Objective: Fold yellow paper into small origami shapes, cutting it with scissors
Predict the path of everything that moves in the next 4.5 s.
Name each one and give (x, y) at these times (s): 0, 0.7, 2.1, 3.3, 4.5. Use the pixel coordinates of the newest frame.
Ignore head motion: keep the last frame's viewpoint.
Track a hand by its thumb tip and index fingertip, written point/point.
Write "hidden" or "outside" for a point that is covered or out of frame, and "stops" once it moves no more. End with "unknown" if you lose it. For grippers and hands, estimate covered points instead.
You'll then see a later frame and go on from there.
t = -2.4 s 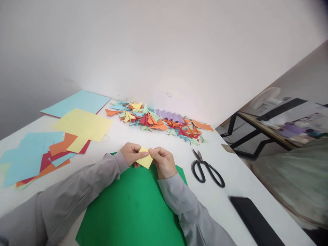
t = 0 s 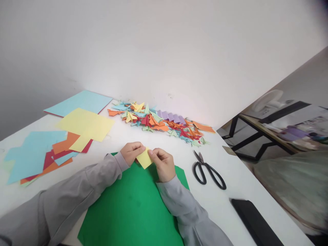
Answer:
small folded yellow paper: (145, 159) (147, 160) (146, 149) (146, 152) (149, 168)
left hand: (147, 147)/(144, 154) (150, 151)/(144, 157) (145, 144)/(145, 145) (145, 145)/(137, 152) (150, 159)/(147, 160)
right hand: (149, 151)/(150, 158) (152, 149)/(154, 160) (152, 150)/(153, 149) (152, 150)/(153, 150) (147, 154)/(153, 164)

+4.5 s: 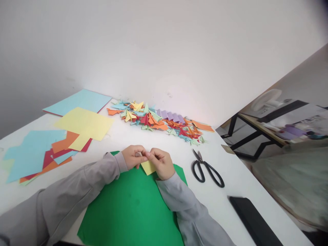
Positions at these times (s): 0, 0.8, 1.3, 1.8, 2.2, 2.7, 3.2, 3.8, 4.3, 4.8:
left hand: (149, 158)/(146, 159) (150, 154)/(145, 158) (150, 160)/(146, 162) (149, 161)/(146, 162) (149, 160)/(141, 161) (151, 155)/(143, 160) (150, 158)/(145, 162) (149, 156)/(144, 160) (146, 156)/(142, 159) (152, 158)/(151, 164)
right hand: (146, 152)/(152, 162) (149, 148)/(151, 158) (146, 151)/(148, 162) (147, 153)/(151, 166) (148, 153)/(147, 164) (149, 149)/(156, 163) (146, 154)/(145, 164) (150, 152)/(148, 162) (153, 150)/(154, 163) (148, 150)/(155, 166)

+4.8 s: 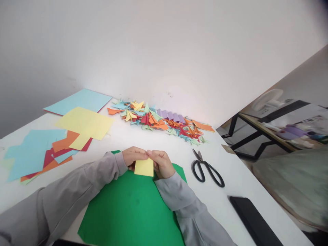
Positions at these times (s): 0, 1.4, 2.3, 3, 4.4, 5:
small folded yellow paper: (144, 167) (148, 167) (147, 149) (149, 147) (138, 156) (144, 150)
left hand: (152, 157)/(151, 164) (151, 152)/(141, 163) (144, 137)/(137, 149) (151, 153)/(144, 157) (147, 144)/(140, 148) (146, 143)/(143, 145)
right hand: (148, 150)/(155, 165) (152, 149)/(157, 166) (153, 146)/(158, 162) (156, 143)/(157, 157) (141, 153)/(147, 168) (151, 146)/(150, 162)

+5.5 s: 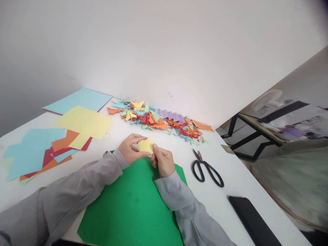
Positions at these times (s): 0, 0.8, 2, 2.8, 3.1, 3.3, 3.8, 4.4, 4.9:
small folded yellow paper: (146, 146) (147, 146) (154, 150) (146, 144) (146, 144) (147, 145) (146, 143) (145, 138) (146, 139)
left hand: (150, 154)/(148, 138) (148, 149)/(145, 141) (143, 160)/(149, 148) (145, 144)/(142, 143) (145, 144)/(143, 142) (145, 144)/(143, 142) (143, 139)/(141, 141) (146, 145)/(142, 142) (148, 149)/(142, 143)
right hand: (154, 145)/(152, 159) (154, 145)/(151, 155) (158, 143)/(158, 144) (160, 145)/(160, 143) (145, 156)/(145, 148) (142, 155)/(145, 149) (138, 158)/(143, 150) (148, 148)/(147, 151) (149, 149)/(149, 149)

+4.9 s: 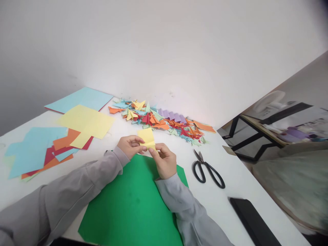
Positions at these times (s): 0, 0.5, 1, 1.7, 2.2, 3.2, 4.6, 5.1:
small folded yellow paper: (147, 139) (148, 143) (147, 142) (147, 142) (150, 141) (149, 142) (145, 144) (139, 135)
left hand: (149, 149)/(143, 143) (149, 148)/(136, 144) (149, 148)/(137, 145) (150, 148)/(137, 144) (151, 146)/(146, 150) (151, 152)/(147, 152) (150, 148)/(144, 155) (143, 140)/(140, 147)
right hand: (150, 149)/(150, 149) (150, 148)/(155, 143) (149, 148)/(150, 147) (150, 147)/(151, 148) (152, 147)/(152, 147) (152, 147)/(153, 147) (146, 150)/(145, 156) (152, 147)/(153, 162)

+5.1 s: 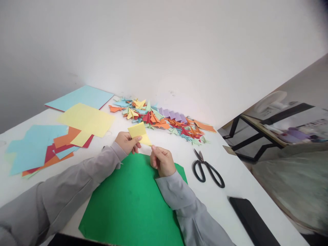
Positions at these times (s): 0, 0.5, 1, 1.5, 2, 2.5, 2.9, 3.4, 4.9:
small folded yellow paper: (139, 134) (143, 141) (143, 138) (145, 141) (145, 143) (145, 142) (146, 142) (146, 141) (145, 136)
left hand: (144, 138)/(140, 145) (147, 144)/(143, 151) (145, 143)/(142, 150) (150, 147)/(146, 153) (151, 151)/(145, 154) (150, 151)/(145, 155) (149, 149)/(141, 150) (152, 150)/(143, 152) (143, 137)/(140, 144)
right hand: (152, 145)/(154, 160) (148, 148)/(147, 157) (152, 146)/(155, 163) (147, 149)/(145, 157) (147, 148)/(145, 157) (147, 149)/(146, 157) (147, 148)/(145, 156) (148, 148)/(147, 156) (150, 147)/(154, 162)

